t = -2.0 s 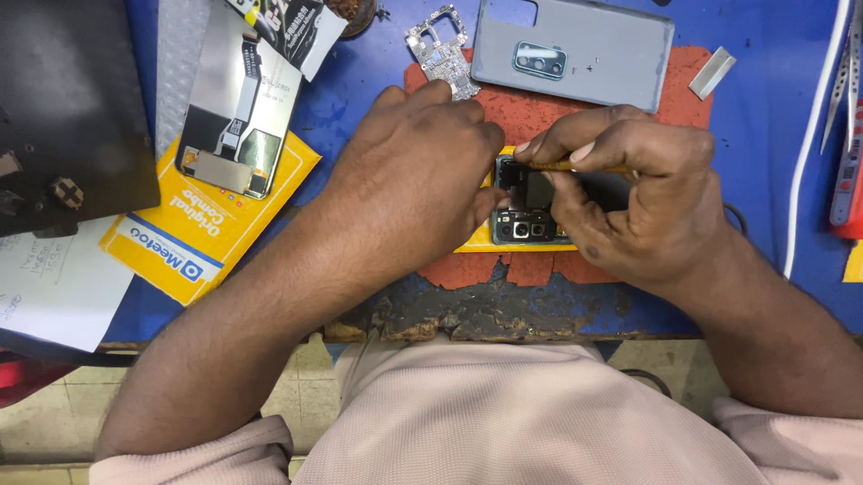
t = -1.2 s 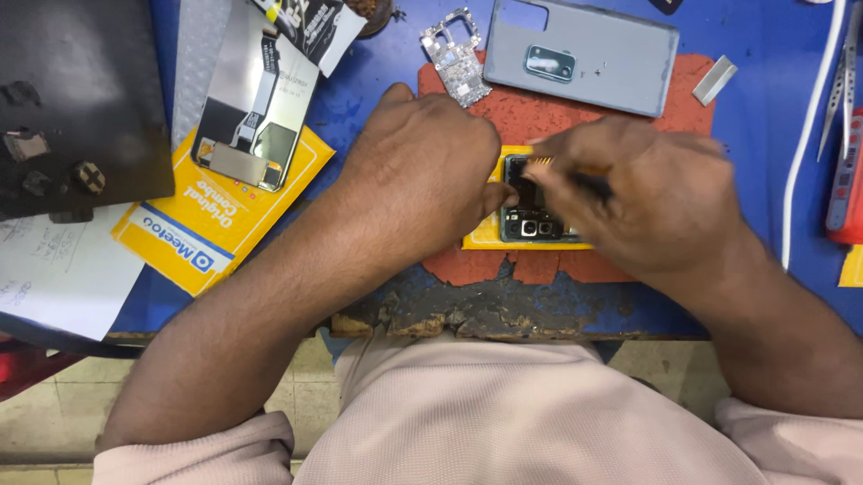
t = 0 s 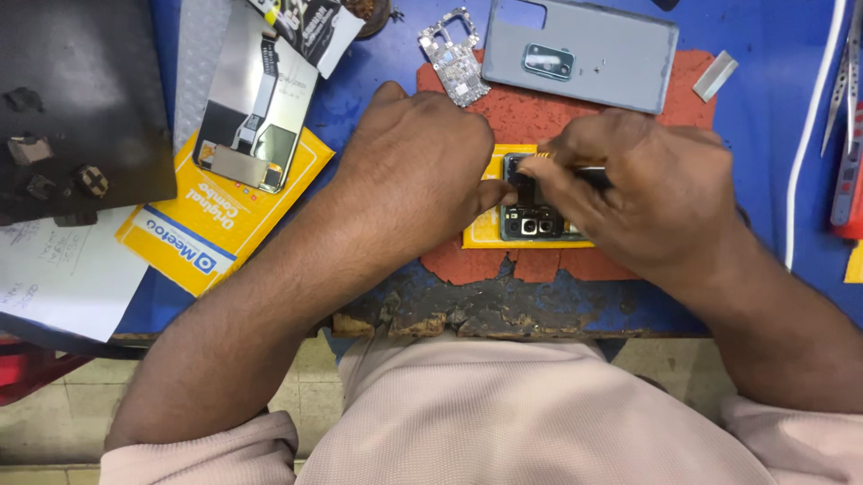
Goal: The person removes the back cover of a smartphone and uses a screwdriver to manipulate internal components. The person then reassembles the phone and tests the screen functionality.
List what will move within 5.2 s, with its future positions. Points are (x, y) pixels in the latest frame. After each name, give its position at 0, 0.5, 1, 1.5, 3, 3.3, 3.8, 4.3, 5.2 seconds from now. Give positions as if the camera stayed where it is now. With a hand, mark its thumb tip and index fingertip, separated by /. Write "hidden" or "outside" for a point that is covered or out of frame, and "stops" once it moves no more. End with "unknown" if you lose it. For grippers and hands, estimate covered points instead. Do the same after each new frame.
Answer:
gold precision screwdriver: (550, 158) (553, 155) (722, 28) (733, 42) (667, 152) (665, 151) (590, 194) (559, 201) (540, 194)
left hand: (498, 204)/(451, 171) (498, 201)/(455, 172) (518, 195)/(460, 175) (523, 154)/(497, 128) (541, 157)/(534, 135) (549, 184)/(543, 139) (488, 144)/(503, 124) (493, 148)/(501, 131) (477, 161)/(496, 139)
right hand: (530, 165)/(571, 137) (526, 173)/(564, 148) (689, 71)/(762, 15) (693, 84)/(750, 38) (618, 154)/(695, 123) (621, 156)/(674, 112) (564, 199)/(606, 178) (547, 210)/(581, 191) (537, 209)/(563, 190)

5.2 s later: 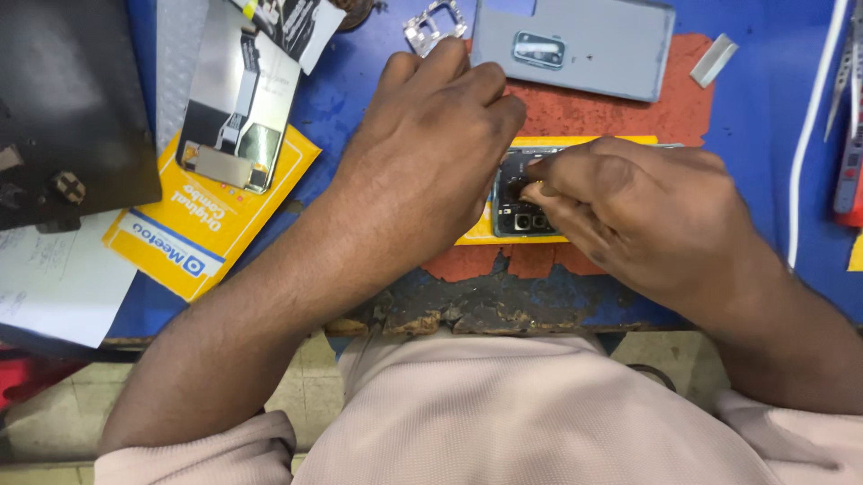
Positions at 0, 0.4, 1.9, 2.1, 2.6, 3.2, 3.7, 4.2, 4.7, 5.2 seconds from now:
gold precision screwdriver: (539, 189) (715, 20) (681, 139) (675, 143) (610, 221) (544, 249) hidden hidden (523, 242) (522, 240)
left hand: (475, 156)/(495, 133) (505, 146)/(500, 134) (539, 152)/(535, 133) (541, 157)/(532, 137) (534, 130)/(529, 105) (526, 118)/(520, 111) (499, 167)/(510, 153) stops
right hand: (537, 204)/(563, 185) (704, 53)/(730, 34) (628, 138)/(669, 111) (614, 150)/(649, 126) (594, 237)/(635, 208) (541, 264)/(557, 254) (539, 276)/(549, 263) (544, 278)/(542, 276) (529, 270)/(532, 257) (531, 265)/(530, 250)

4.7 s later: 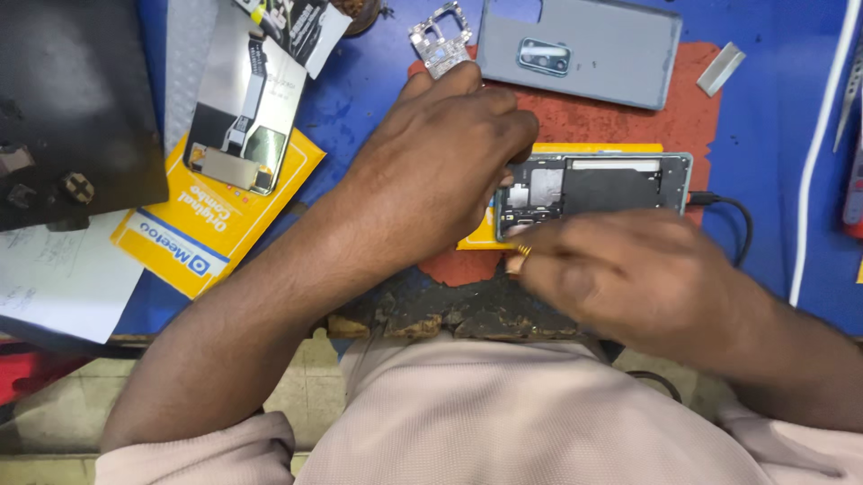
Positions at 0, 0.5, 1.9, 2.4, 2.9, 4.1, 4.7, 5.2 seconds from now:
gold precision screwdriver: (529, 251) (528, 248) (732, 113) (717, 143) (685, 148) (545, 191) stops
left hand: (505, 170)/(510, 156) (503, 167)/(513, 157) (569, 162)/(554, 139) (561, 159)/(547, 145) (568, 173)/(551, 141) (497, 75)/(520, 74) stops
right hand: (534, 278)/(537, 267) (536, 273)/(535, 259) (674, 122)/(764, 80) (659, 137)/(758, 99) (632, 155)/(654, 126) (538, 212)/(576, 185) (545, 202)/(570, 188) (542, 195)/(564, 185)

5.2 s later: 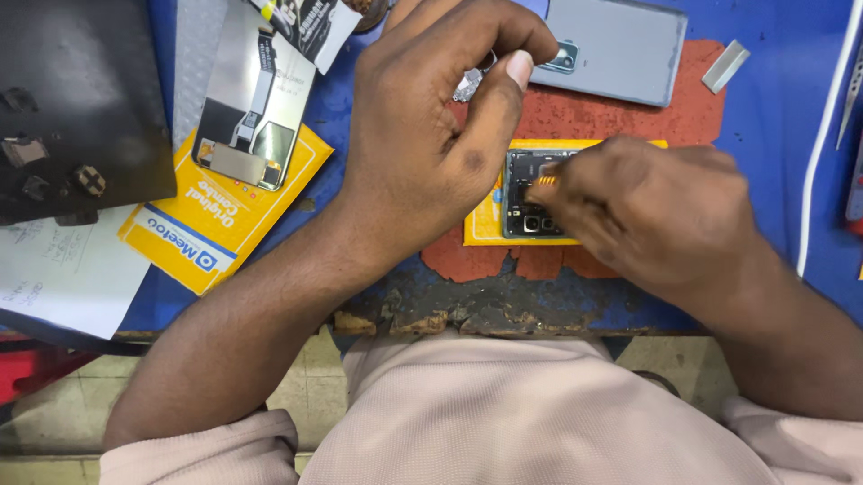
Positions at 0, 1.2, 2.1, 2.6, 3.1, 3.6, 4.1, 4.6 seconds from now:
smartphone with back cover removed: (588, 194) (588, 194) (605, 193) (607, 190) (607, 192) (599, 195) stops
gold precision screwdriver: (550, 181) (718, 14) (729, 104) (703, 124) (655, 144) (615, 155) (576, 147) (572, 142)
left hand: (505, 61)/(526, 61) (509, 64)/(533, 63) (567, 140)/(555, 114) (561, 138)/(550, 118) (529, 136)/(560, 87) (506, 146)/(506, 137) (504, 163)/(504, 144) (505, 164)/(501, 142)
right hand: (545, 190)/(568, 178) (688, 57)/outside (671, 119)/(778, 71) (647, 125)/(727, 93) (621, 148)/(696, 101) (582, 157)/(623, 132) (555, 166)/(599, 147) (554, 165)/(585, 142)

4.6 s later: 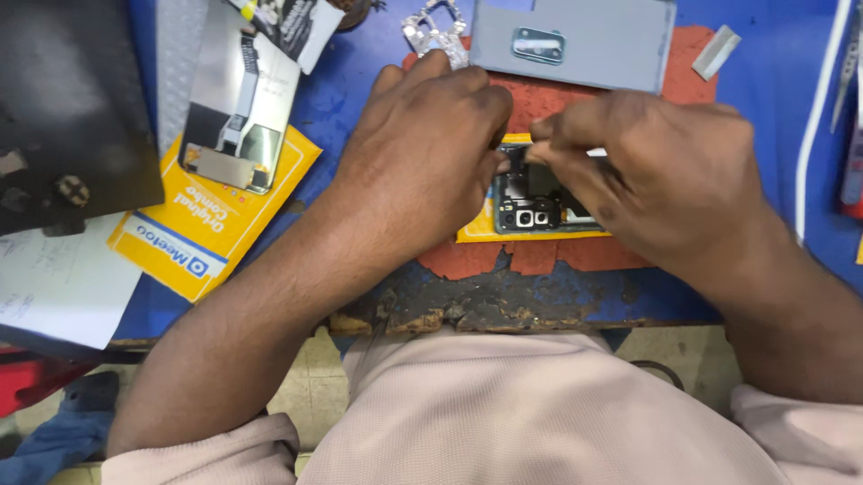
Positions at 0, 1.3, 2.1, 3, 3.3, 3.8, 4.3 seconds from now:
right hand: (539, 162)/(567, 139) (527, 150)/(568, 105) (530, 154)/(557, 112) (528, 152)/(548, 126) (519, 157)/(554, 122) (532, 142)/(557, 121) (528, 152)/(550, 113)

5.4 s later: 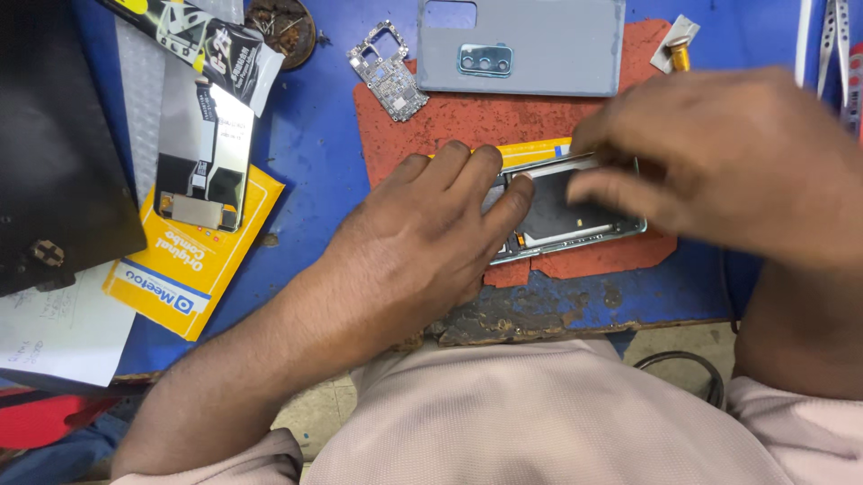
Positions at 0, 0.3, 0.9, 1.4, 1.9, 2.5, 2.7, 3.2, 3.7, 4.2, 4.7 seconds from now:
smartphone with back cover removed: (560, 209) (544, 209) (513, 138) (497, 129) (480, 115) (474, 121) (472, 121) (474, 126) (469, 124) stops
black charging cable: hidden hidden (696, 321) (667, 329) (647, 322) (636, 324) (635, 326) stops
left hand: (476, 260)/(515, 184) (478, 255)/(489, 186) (471, 142)/(473, 86) (447, 113)/(446, 63) (437, 102)/(444, 58) (431, 102)/(442, 56) stops
right hand: (582, 188)/(591, 139) (581, 232)/(568, 175) (555, 185)/(547, 138) (552, 184)/(548, 83) (554, 162)/(586, 59) (546, 164)/(559, 81) stops

